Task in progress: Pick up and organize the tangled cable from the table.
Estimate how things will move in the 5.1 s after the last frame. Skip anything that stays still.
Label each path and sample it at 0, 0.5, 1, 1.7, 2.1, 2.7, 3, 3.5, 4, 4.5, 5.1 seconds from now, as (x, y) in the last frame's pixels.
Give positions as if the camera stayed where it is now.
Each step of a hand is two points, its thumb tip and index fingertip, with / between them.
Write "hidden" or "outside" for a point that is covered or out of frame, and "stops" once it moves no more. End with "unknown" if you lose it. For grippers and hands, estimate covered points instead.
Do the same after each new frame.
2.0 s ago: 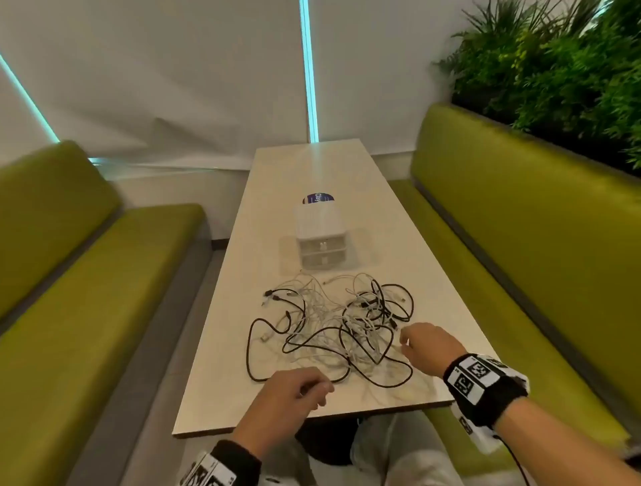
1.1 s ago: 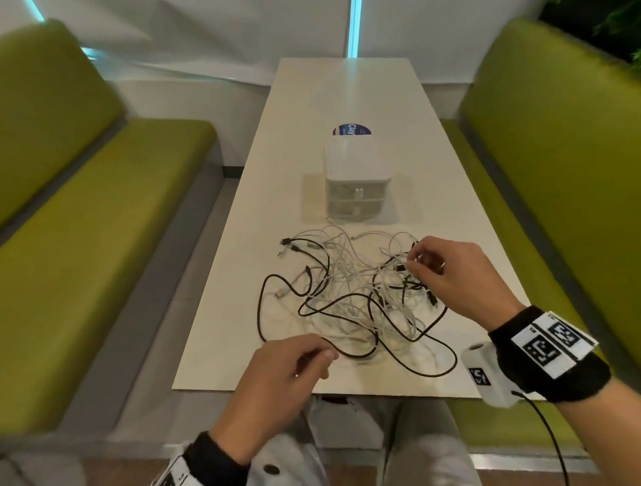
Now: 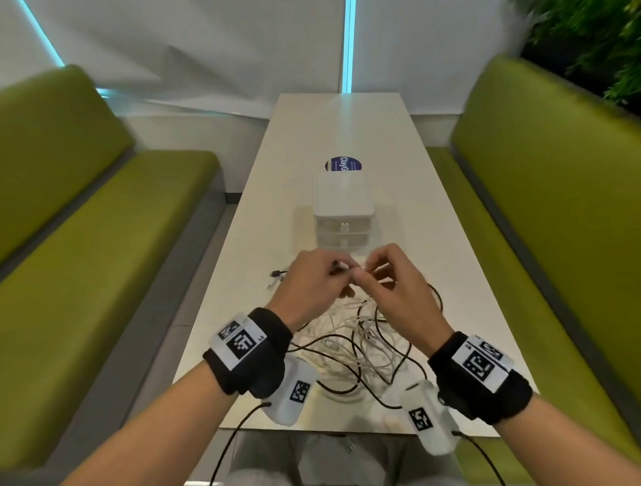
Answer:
tangled black and white cables: (351, 339) (320, 323) (312, 324) (326, 341) (319, 324) (330, 336) (319, 326) (333, 338) (328, 329) (332, 329) (350, 320)
left hand: (356, 273)/(363, 277) (308, 249)/(314, 274) (290, 260)/(283, 294) (326, 285)/(313, 307) (284, 234)/(277, 255) (340, 284)/(326, 299) (273, 231)/(268, 243) (344, 292)/(327, 305) (324, 273)/(323, 270) (328, 272)/(317, 280) (342, 295)/(324, 310)
right hand: (356, 271)/(361, 270) (338, 295)/(352, 309) (338, 300)/(356, 312) (330, 316)/(352, 327) (334, 301)/(352, 319) (329, 307)/(337, 317) (345, 302)/(363, 324) (326, 308)/(337, 306) (339, 308)/(356, 325) (351, 302)/(366, 324) (338, 331)/(333, 353)

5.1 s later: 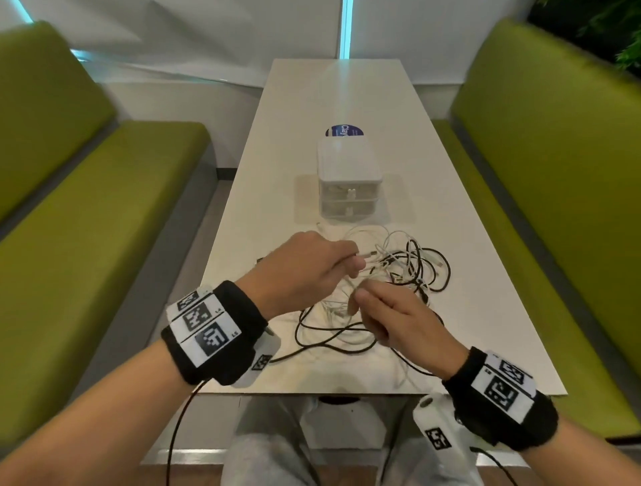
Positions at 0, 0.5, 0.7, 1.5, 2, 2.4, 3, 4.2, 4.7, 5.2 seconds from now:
tangled black and white cables: (376, 276) (381, 278) (395, 279) (374, 292) (353, 266) (360, 270) (380, 285) (387, 277) (386, 297) (385, 289)
left hand: (361, 254)/(343, 270) (367, 243)/(363, 273) (362, 222)/(358, 255) (361, 219)/(358, 254) (306, 227)/(284, 253) (284, 241)/(258, 270) (319, 232)/(323, 265) (395, 290)/(373, 302) (374, 278)/(354, 294) (398, 310)/(383, 321)
right hand: (358, 291)/(352, 314) (338, 320)/(340, 316) (301, 307)/(305, 288) (320, 356)/(326, 370) (316, 311)/(308, 322) (289, 286)/(295, 285) (317, 247)/(319, 251) (366, 323)/(386, 349) (355, 321)/(371, 358) (369, 343)/(378, 365)

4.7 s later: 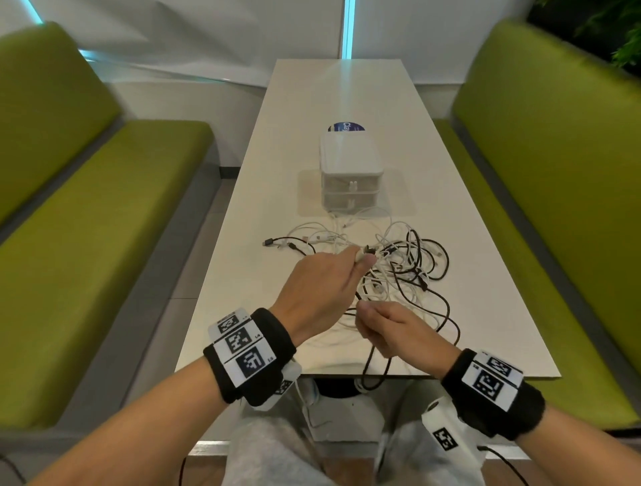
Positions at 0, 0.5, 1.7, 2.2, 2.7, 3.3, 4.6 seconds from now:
tangled black and white cables: (386, 276) (385, 269) (376, 268) (385, 262) (386, 267) (370, 267) (395, 256)
left hand: (374, 256)/(355, 273) (397, 287)/(383, 299) (333, 219)/(322, 229) (377, 254)/(363, 273) (352, 214)/(347, 249) (348, 240)/(330, 259) (379, 239)/(372, 239)
right hand: (356, 300)/(371, 335) (370, 320)/(378, 339) (360, 279)/(369, 306) (356, 277)/(363, 302) (346, 291)/(352, 314) (358, 263)/(370, 280) (365, 268)/(368, 287)

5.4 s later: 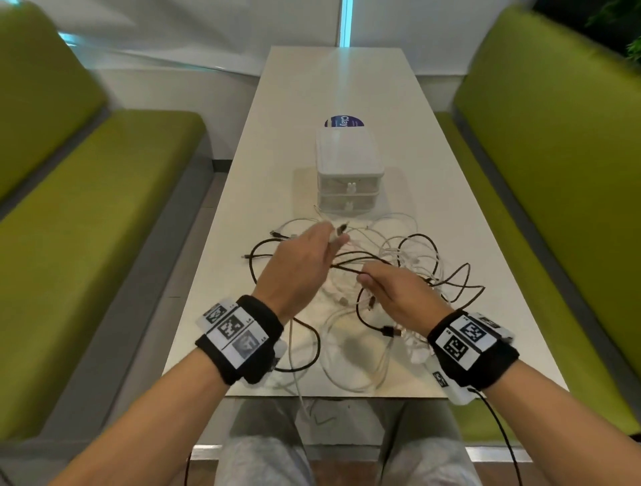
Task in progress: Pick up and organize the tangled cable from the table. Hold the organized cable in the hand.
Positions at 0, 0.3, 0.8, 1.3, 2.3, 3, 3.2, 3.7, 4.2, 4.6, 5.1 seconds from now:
tangled black and white cables: (366, 276) (356, 278) (364, 280) (363, 296) (358, 302) (353, 293) (348, 287) (359, 300) (348, 287) (373, 302) (375, 302)
left hand: (346, 233)/(330, 248) (325, 232)/(308, 248) (359, 248)/(341, 254) (352, 220)/(338, 232) (335, 230)/(329, 248) (309, 216)/(306, 243) (261, 183)/(280, 211) (347, 242)/(342, 253) (270, 149)/(294, 175) (342, 197)/(356, 229) (422, 375)/(422, 402)
right hand: (358, 275)/(371, 289) (358, 270)/(375, 283) (346, 283)/(356, 292) (350, 264)/(360, 271) (329, 237)/(332, 266) (343, 279)/(356, 301) (345, 269)/(363, 292) (338, 293)/(348, 310) (341, 270)/(360, 302) (320, 341)/(324, 381) (381, 383)/(364, 418)

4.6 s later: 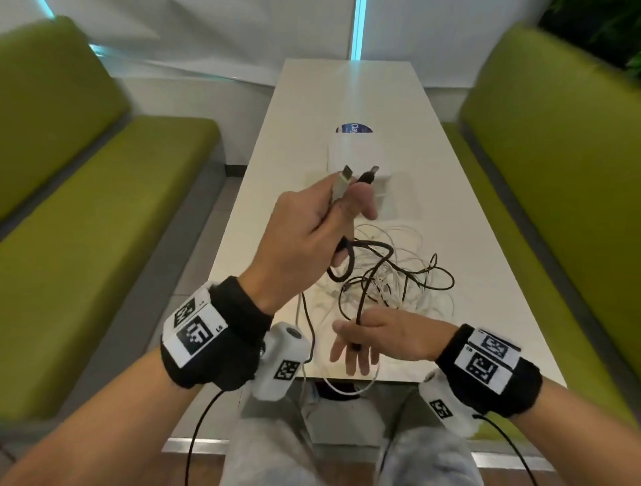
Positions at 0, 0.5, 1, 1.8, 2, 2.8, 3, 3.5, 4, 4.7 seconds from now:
tangled black and white cables: (381, 281) (382, 281) (384, 309) (400, 301) (403, 313) (395, 338) (390, 310) (386, 278) (377, 269) (379, 275)
left hand: (358, 182)/(368, 210) (422, 326)/(422, 352) (418, 290)/(433, 314) (392, 261)/(395, 300) (392, 260)/(400, 299) (356, 203)/(379, 251) (349, 199)/(366, 257) (378, 218)/(355, 253) (363, 222)/(354, 254) (363, 236)/(368, 253)
right hand: (331, 320)/(334, 359) (386, 363)/(370, 392) (371, 349)/(367, 345) (362, 395)/(339, 338) (326, 367)/(327, 359) (327, 421)/(292, 377) (329, 431)/(320, 429) (358, 330)/(365, 320) (370, 262)/(368, 259) (353, 229)/(352, 236)

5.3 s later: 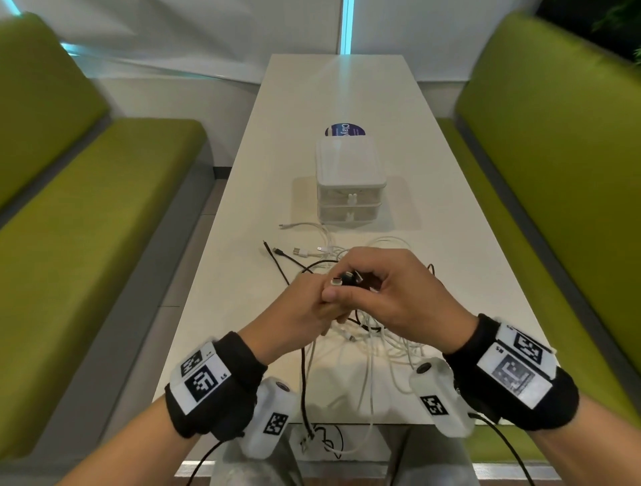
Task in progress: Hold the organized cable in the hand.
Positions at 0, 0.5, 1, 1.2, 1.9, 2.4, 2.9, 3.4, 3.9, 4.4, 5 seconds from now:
tangled black and white cables: (366, 326) (373, 296) (364, 287) (369, 287) (373, 266) (380, 265) (378, 274) stops
left hand: (352, 296)/(349, 312) (338, 269)/(328, 315) (333, 297)/(333, 294) (333, 308)/(326, 317) (285, 248)/(290, 252) (350, 280)/(356, 268) (289, 253)/(299, 240) (343, 300)/(364, 269) (289, 266)/(299, 255) (323, 266)/(307, 278) (322, 277)/(336, 266)
right hand: (324, 292)/(328, 289) (322, 325)/(313, 317) (337, 307)/(344, 323) (338, 313)/(346, 318) (345, 277)/(365, 288) (347, 286)/(363, 296) (353, 294)/(367, 299) (347, 304)/(354, 304) (357, 282)/(371, 289) (356, 291)/(364, 295) (346, 287)/(353, 286)

